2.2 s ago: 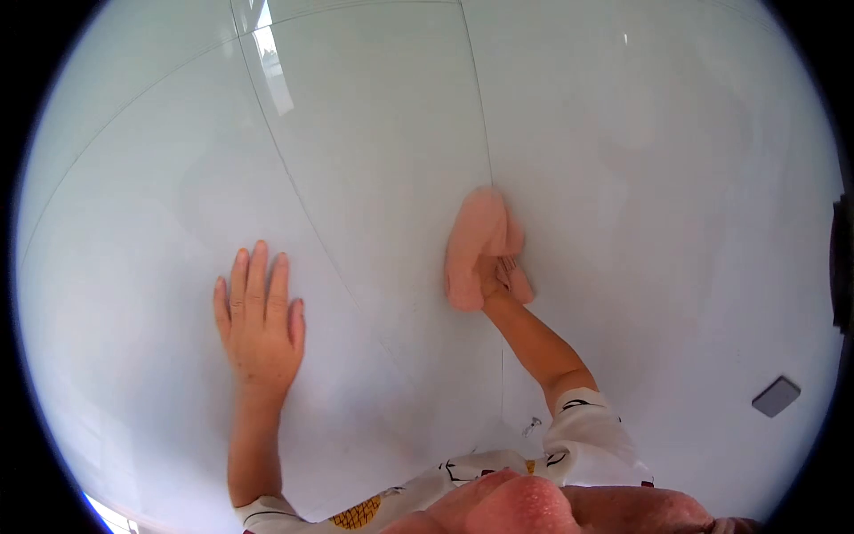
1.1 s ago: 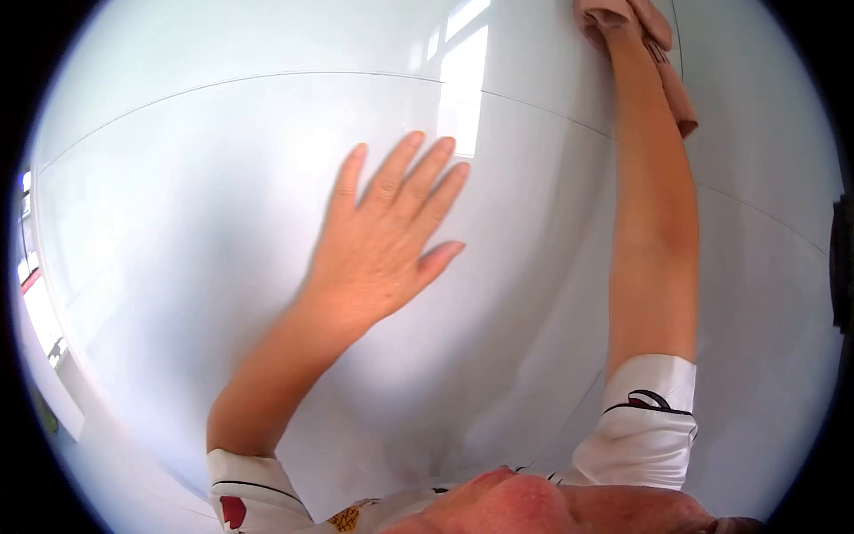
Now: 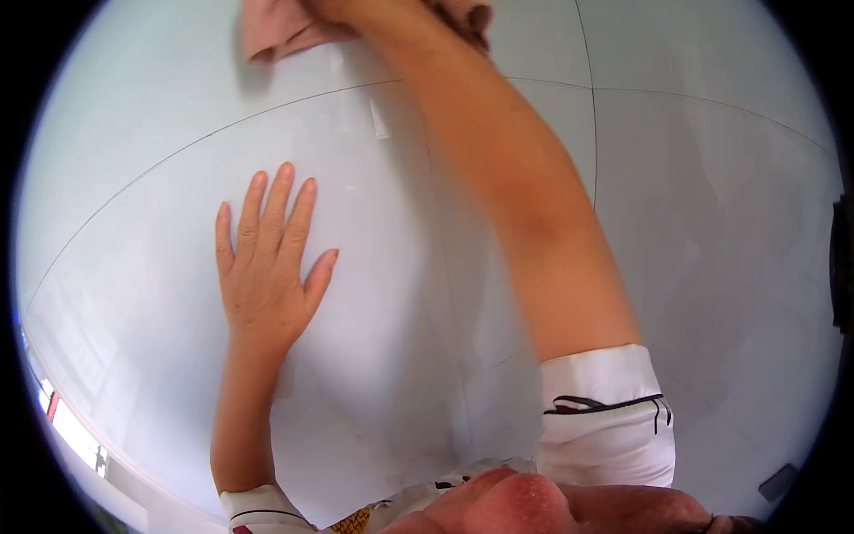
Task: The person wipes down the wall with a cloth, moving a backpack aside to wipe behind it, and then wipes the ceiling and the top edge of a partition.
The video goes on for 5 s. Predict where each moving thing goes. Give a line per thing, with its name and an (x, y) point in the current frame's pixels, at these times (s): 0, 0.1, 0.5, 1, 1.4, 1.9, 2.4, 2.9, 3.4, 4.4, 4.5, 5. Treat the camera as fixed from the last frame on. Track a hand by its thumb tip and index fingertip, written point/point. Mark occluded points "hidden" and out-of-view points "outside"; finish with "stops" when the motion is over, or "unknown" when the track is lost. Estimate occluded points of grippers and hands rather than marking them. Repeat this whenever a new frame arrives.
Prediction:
pink cloth: hidden hidden (522, 82) (405, 96) (380, 20) (184, 131) (590, 99) (658, 106) (644, 112) (139, 469) (149, 495) (231, 490)

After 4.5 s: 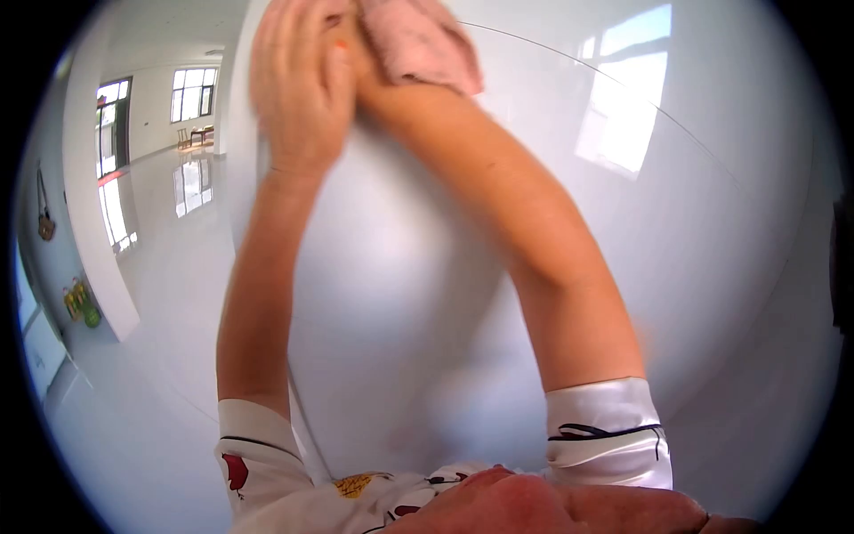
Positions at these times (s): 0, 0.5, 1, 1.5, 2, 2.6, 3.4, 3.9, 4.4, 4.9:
pink cloth: (394, 37) (570, 58) (694, 143) (736, 220) (679, 322) (742, 217) (650, 339) (720, 250) (707, 226) (640, 325)
left hand: (336, 49)/outside (534, 75)/(537, 8) (602, 78)/(614, 44) (577, 65)/(581, 42) (605, 154)/(618, 127) (621, 222)/(632, 193) (639, 248)/(659, 226) (642, 276)/(666, 253) (642, 268)/(660, 250) (639, 310)/(658, 293)
right hand: outside (501, 7)/outside (710, 108)/(714, 99) (739, 213)/(745, 209) (690, 295)/(698, 293) (727, 174)/(741, 169) (637, 334)/(661, 322) (712, 237)/(734, 224) (711, 187)/(728, 174) (613, 318)/(634, 297)

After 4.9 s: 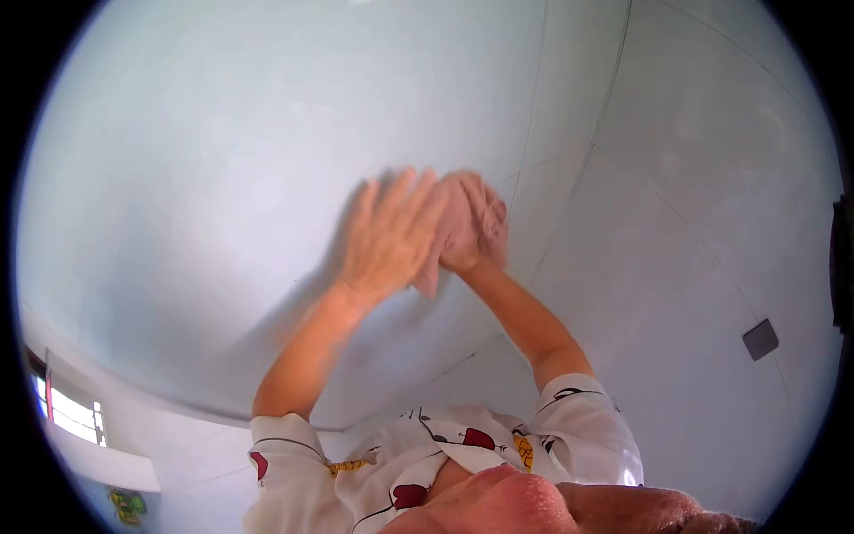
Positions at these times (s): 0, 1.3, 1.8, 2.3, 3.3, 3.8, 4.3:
pink cloth: (463, 220) (426, 166) (418, 157) (410, 147) (289, 233) (232, 258) (184, 283)
left hand: (427, 231)/(443, 192) (386, 179)/(393, 148) unknown
right hand: (416, 235)/(435, 187) (419, 180)/(407, 161) unknown

